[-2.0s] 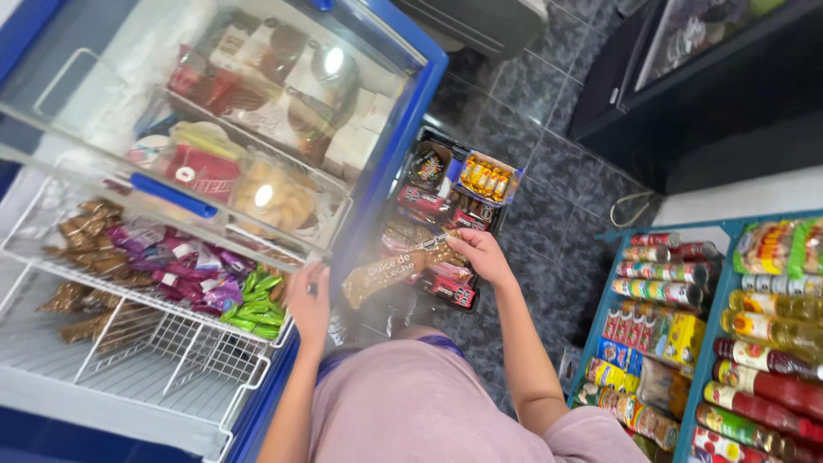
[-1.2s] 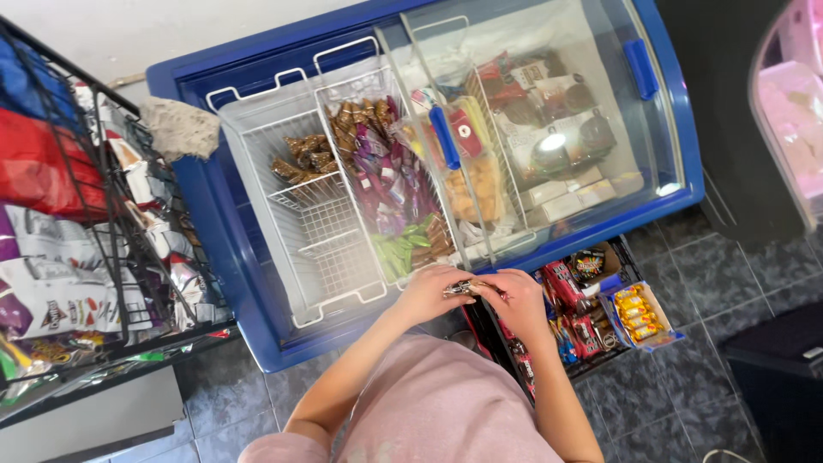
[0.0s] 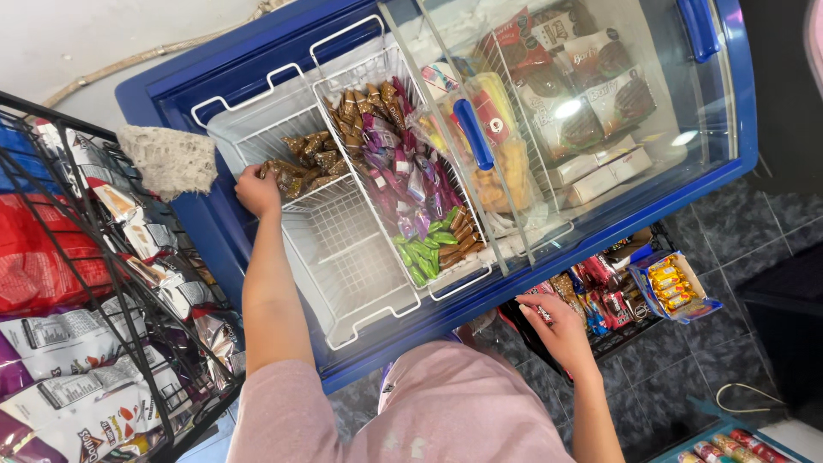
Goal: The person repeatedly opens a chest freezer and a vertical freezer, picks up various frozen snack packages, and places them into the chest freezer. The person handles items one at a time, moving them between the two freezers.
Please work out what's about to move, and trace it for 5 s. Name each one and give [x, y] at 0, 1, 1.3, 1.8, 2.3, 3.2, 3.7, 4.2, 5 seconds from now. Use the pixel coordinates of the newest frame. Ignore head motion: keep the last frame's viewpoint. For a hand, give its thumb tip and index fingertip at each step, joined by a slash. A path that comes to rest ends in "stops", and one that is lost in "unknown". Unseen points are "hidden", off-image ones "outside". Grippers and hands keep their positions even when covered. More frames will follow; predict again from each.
brown Dulce de Leche ice cream packet: hidden hidden hidden hidden hidden hidden [606, 323] [695, 344] [484, 260]
left hand: [270, 170]/[261, 167] [450, 268]/[453, 266] [541, 312]/[554, 314] [511, 316]/[513, 309] [506, 310]/[507, 303] [516, 310]/[511, 307] [522, 318]/[515, 315] [604, 328]/[619, 304] [494, 287]/[480, 268]
right hand: [525, 309]/[516, 299] [548, 338]/[544, 331] [554, 338]/[549, 334] [565, 332]/[561, 328] [583, 296]/[583, 284] [578, 308]/[575, 304] [637, 360]/[636, 361] [702, 345]/[720, 369] [634, 305]/[628, 295]

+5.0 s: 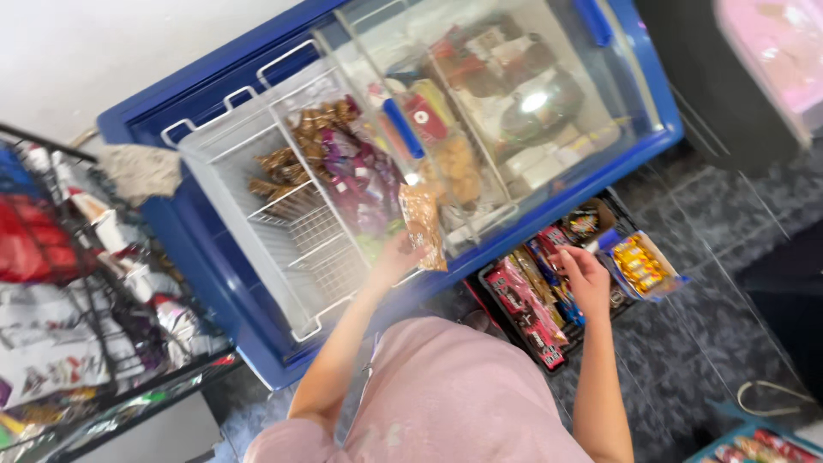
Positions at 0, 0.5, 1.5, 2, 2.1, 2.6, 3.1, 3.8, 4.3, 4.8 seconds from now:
brown Dulce de Leche ice cream packet: [422, 226] [240, 156] hidden hidden hidden hidden hidden hidden hidden hidden
brown Dulce de Leche ice cream packet: hidden hidden hidden hidden hidden hidden [542, 286] [555, 289] [578, 279] [529, 292]
left hand: [431, 249]/[421, 236] [265, 167]/[248, 162] [323, 183]/[322, 178] [491, 265]/[504, 241] [493, 264]/[507, 245] [495, 264]/[496, 250] [498, 263]/[500, 252] [499, 263]/[505, 251] [501, 268]/[512, 252] [517, 306]/[519, 281]
right hand: [564, 255]/[559, 247] [521, 260]/[518, 251] [514, 287]/[512, 279] [544, 341]/[543, 337] [546, 341]/[547, 338] [567, 307]/[564, 305] [559, 297]/[562, 310] [558, 307]/[559, 308] [601, 303]/[600, 296] [575, 258]/[568, 251]

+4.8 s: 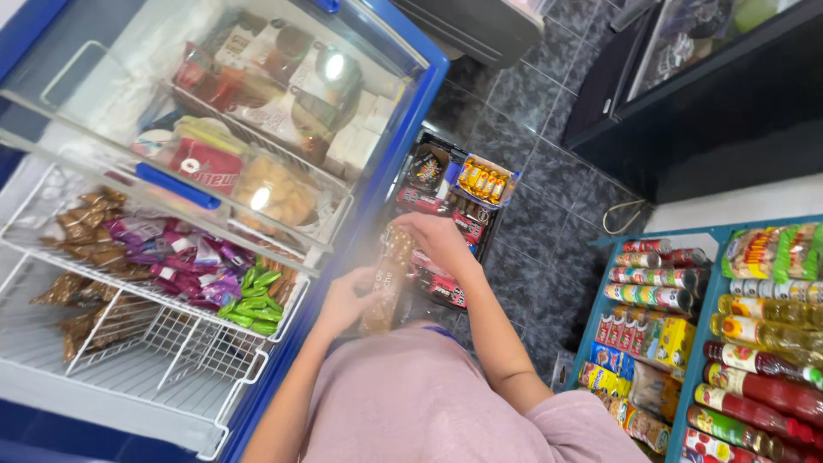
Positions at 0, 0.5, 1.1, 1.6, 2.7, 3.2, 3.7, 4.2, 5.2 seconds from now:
brown Dulce de Leche ice cream packet: [388, 277] [327, 290] [36, 332] outside hidden hidden hidden hidden hidden
brown Dulce de Leche ice cream packet: hidden hidden hidden hidden hidden hidden hidden [429, 244] [455, 229]
left hand: [389, 293]/[380, 269] [335, 307]/[320, 279] [77, 328]/[39, 339] outside [344, 300]/[348, 281] [349, 298]/[349, 276] [337, 313]/[332, 289] [337, 311]/[330, 289] [350, 293]/[350, 267]
right hand: [403, 228]/[395, 225] [338, 228]/[327, 216] [340, 262]/[335, 254] [342, 264]/[336, 255] [455, 302]/[459, 303] [461, 281]/[458, 277] [446, 248]/[444, 242] [449, 256]/[442, 247] [452, 240]/[460, 232]

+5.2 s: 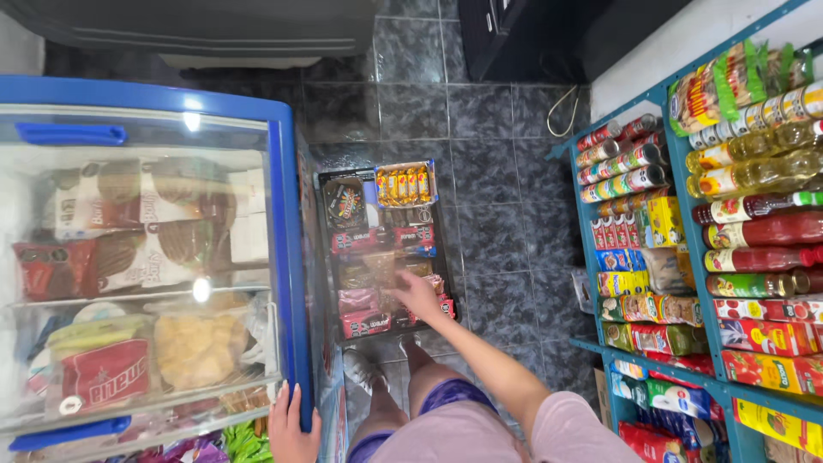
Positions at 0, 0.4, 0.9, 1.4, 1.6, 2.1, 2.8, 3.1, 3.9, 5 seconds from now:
brown Dulce de Leche ice cream packet: [385, 277] [362, 319] [357, 375] [360, 373] [368, 375] [384, 375] [295, 444] outside outside hidden
left hand: [313, 408]/[298, 387] [366, 375]/[340, 345] [368, 436]/[354, 411] [367, 443]/[349, 414] [371, 442]/[352, 412] [381, 441]/[366, 412] [310, 436]/[291, 425] outside outside [291, 452]/[284, 444]
right hand: [386, 291]/[391, 275] [366, 332]/[363, 310] [347, 369]/[351, 350] [351, 332]/[357, 326] [366, 323]/[370, 319] [389, 303]/[390, 313] [317, 404]/[290, 399] [313, 411]/[302, 408] [294, 440]/[285, 434] [357, 404]/[352, 397]

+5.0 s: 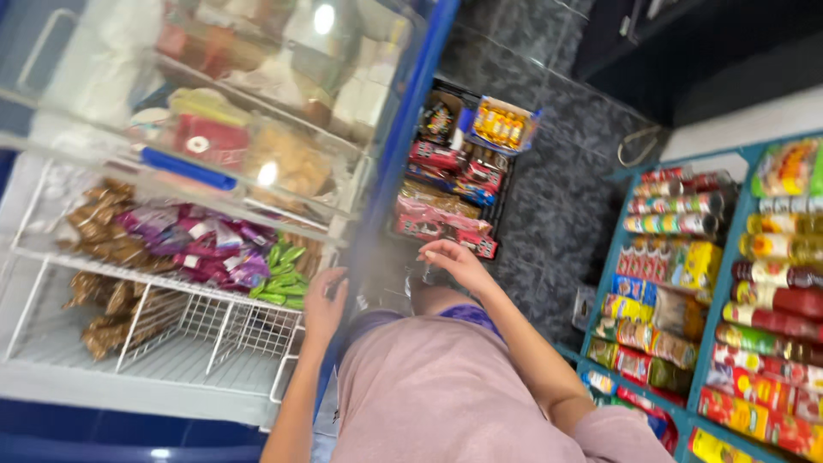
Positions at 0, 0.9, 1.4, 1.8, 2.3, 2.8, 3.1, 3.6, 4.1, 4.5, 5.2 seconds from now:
brown Dulce de Leche ice cream packet: hidden [433, 198] [428, 195] [428, 192] [434, 183] [458, 183] [467, 192] [469, 198] [439, 207] [413, 212] [321, 278]
left hand: [346, 278]/[342, 269] [369, 266]/[354, 244] [362, 262]/[346, 246] [364, 261]/[348, 244] [367, 257]/[354, 235] [364, 261]/[353, 234] [383, 249]/[367, 221] [396, 206]/[401, 203] [367, 227]/[373, 236] [349, 244]/[344, 238] [331, 270]/[301, 260]
right hand: [427, 254]/[421, 249] [454, 211]/[453, 209] [445, 199]/[451, 201] [443, 197]/[451, 199] [448, 193]/[457, 195] [484, 194]/[496, 202] [502, 195]/[514, 198] [535, 191]/[536, 185] [508, 182]/[508, 171] [475, 172]/[473, 162] [323, 264]/[300, 245]

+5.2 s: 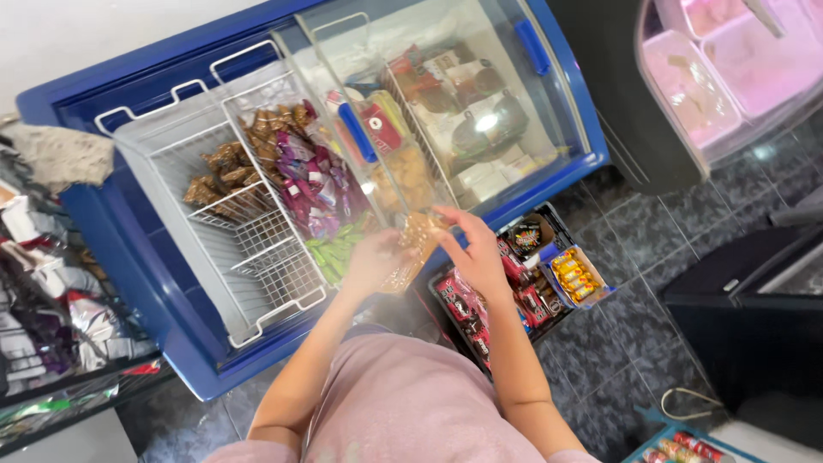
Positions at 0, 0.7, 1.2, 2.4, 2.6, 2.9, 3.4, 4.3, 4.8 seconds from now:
brown Dulce de Leche ice cream packet: [411, 251] [200, 140] [210, 154] hidden hidden hidden hidden hidden hidden
brown Dulce de Leche ice cream packet: hidden hidden hidden hidden hidden [505, 292] [493, 291] [537, 298] [524, 303]
left hand: [418, 254]/[402, 235] [207, 152]/[198, 149] [180, 134]/[176, 133] [431, 298]/[437, 294] [427, 301]/[434, 297] [434, 299]/[436, 295] [434, 298]/[437, 293] [432, 297]/[434, 292] [491, 317]/[494, 298]
right hand: [436, 233]/[435, 211] [450, 261]/[446, 255] [444, 253]/[443, 248] [510, 341]/[511, 338] [500, 331]/[499, 326] [499, 302]/[496, 302] [495, 306]/[489, 305] [541, 310]/[541, 305] [535, 308]/[538, 301]

